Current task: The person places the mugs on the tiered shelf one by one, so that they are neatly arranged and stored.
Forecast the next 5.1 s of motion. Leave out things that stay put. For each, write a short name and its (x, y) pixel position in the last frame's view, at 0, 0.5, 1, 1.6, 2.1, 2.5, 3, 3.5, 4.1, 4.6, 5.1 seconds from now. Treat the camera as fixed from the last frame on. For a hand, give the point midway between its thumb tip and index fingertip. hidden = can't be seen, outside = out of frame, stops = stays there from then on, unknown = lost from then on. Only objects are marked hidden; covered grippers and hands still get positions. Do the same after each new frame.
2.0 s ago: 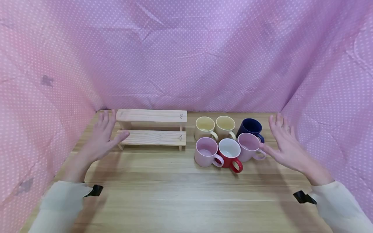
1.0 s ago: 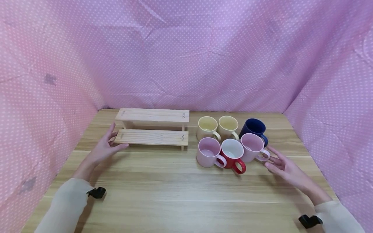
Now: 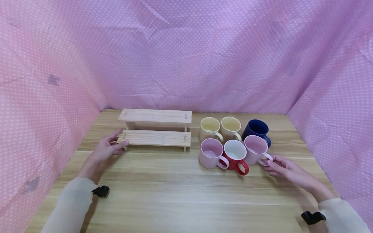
pink mug: (255, 149) (255, 149) (255, 149) (254, 150) (254, 149) (260, 136) (240, 115) (189, 104) (152, 107) (130, 104) (125, 105)
right hand: (267, 164) (268, 161) (265, 161) (265, 162) (265, 162) (276, 150) (256, 126) (201, 112) (157, 112) (132, 107) (126, 108)

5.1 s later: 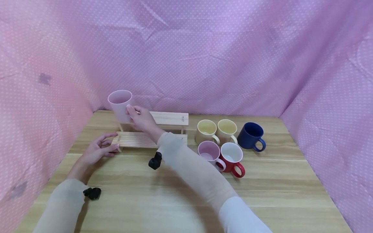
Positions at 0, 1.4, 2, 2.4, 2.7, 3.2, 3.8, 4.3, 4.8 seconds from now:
right hand: (123, 109) (125, 110) (152, 121) (202, 125) (238, 139) (243, 163) (237, 171) stops

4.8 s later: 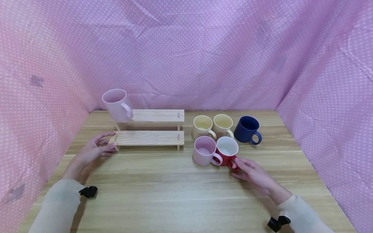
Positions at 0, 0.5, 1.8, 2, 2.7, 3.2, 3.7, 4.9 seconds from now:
red mug with white interior: (227, 151) (227, 150) (199, 112) (188, 110) (159, 106) (146, 106) (144, 103) (142, 104)
right hand: (233, 166) (235, 161) (211, 122) (199, 119) (166, 112) (152, 108) (149, 105) (149, 101)

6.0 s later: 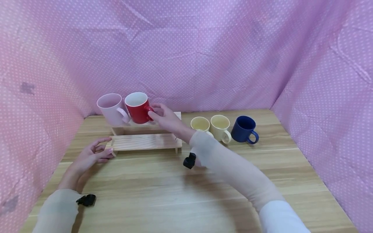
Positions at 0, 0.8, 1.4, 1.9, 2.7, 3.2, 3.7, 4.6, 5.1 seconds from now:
pink mug: (206, 151) (206, 151) (206, 151) (204, 153) (202, 151) (202, 151) (201, 140) (178, 108) (168, 105)
right hand: (147, 108) (212, 138) (214, 160) (211, 161) (211, 161) (210, 162) (211, 149) (187, 114) (177, 110)

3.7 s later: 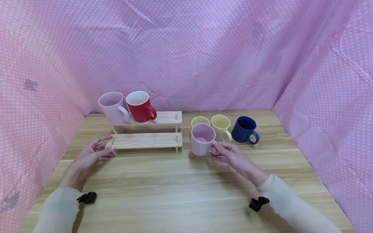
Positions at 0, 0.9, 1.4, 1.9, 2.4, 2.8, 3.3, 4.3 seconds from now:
pink mug: (202, 139) (179, 108) (169, 104) (166, 106) stops
right hand: (211, 149) (188, 114) (178, 109) (174, 110) (174, 110) (173, 111) (174, 111) (198, 104)

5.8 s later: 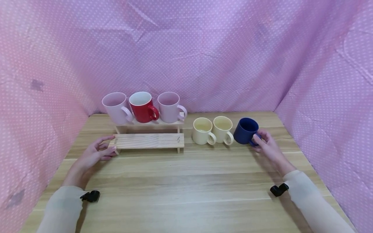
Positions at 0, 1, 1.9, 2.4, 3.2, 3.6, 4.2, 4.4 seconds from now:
navy blue mug: (246, 131) (247, 131) (247, 133) (253, 126) (219, 127) (197, 132) (173, 135) (162, 136)
right hand: (256, 134) (255, 140) (255, 140) (263, 133) (236, 135) (211, 138) (185, 139) (173, 140)

